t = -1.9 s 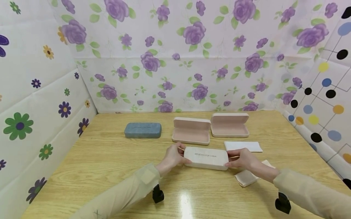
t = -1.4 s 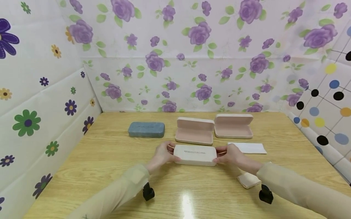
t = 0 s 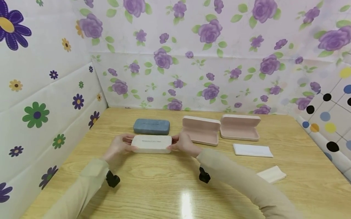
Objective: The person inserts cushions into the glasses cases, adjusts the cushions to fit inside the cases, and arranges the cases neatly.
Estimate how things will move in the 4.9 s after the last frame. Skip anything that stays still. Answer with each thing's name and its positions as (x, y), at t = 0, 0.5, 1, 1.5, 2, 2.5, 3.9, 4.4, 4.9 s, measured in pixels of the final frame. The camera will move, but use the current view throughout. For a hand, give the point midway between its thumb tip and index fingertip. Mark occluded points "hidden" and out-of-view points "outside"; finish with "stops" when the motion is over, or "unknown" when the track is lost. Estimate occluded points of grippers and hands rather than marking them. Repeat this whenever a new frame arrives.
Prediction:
white folded cloth cushion: (253, 150) (253, 150) (253, 150) (253, 150) (253, 150) (253, 150) (247, 144) (223, 139) (202, 134)
left hand: (135, 141) (130, 139) (130, 136) (174, 134) (211, 140) (232, 145) (227, 138) unknown
right hand: (166, 143) (160, 143) (168, 140) (220, 136) (247, 140) (263, 143) (256, 141) unknown

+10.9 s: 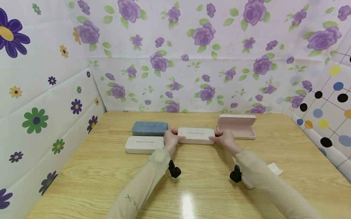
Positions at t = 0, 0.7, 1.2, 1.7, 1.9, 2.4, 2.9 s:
left hand: (180, 133) (178, 129) (176, 130) (179, 124) (188, 124) (222, 149) (242, 168)
right hand: (208, 135) (205, 129) (203, 129) (208, 125) (218, 125) (248, 141) (267, 159)

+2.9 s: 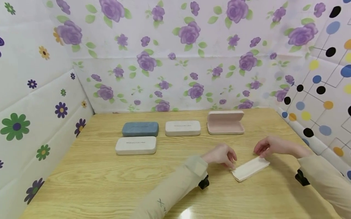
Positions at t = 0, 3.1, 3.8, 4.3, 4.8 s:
cream folded cloth cushion: (251, 168) (225, 127) (225, 127) (228, 131) (228, 131)
left hand: (231, 162) (207, 126) (207, 125) (207, 116) (209, 114)
right hand: (254, 152) (236, 124) (236, 125) (240, 120) (239, 114)

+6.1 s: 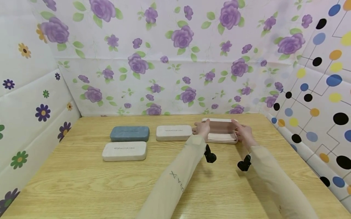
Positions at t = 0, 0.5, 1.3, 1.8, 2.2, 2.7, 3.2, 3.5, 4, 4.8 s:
off-white glasses case with pink lining: (220, 131) (220, 131) (221, 134) (221, 135) (221, 135) (221, 136) (221, 136) (220, 135) (220, 136) (215, 143)
left hand: (198, 121) (202, 121) (204, 126) (204, 126) (204, 127) (204, 128) (204, 131) (204, 133) (204, 136) (197, 146)
right hand: (233, 123) (232, 123) (234, 127) (234, 127) (234, 128) (233, 129) (234, 129) (234, 131) (232, 134) (226, 139)

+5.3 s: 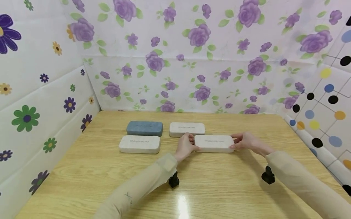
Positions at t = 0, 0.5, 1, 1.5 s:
off-white glasses case with pink lining: (214, 144) (202, 144) (192, 145) (189, 145)
left hand: (195, 142) (184, 144) (173, 142) (171, 142)
right hand: (228, 140) (216, 141) (206, 142) (204, 142)

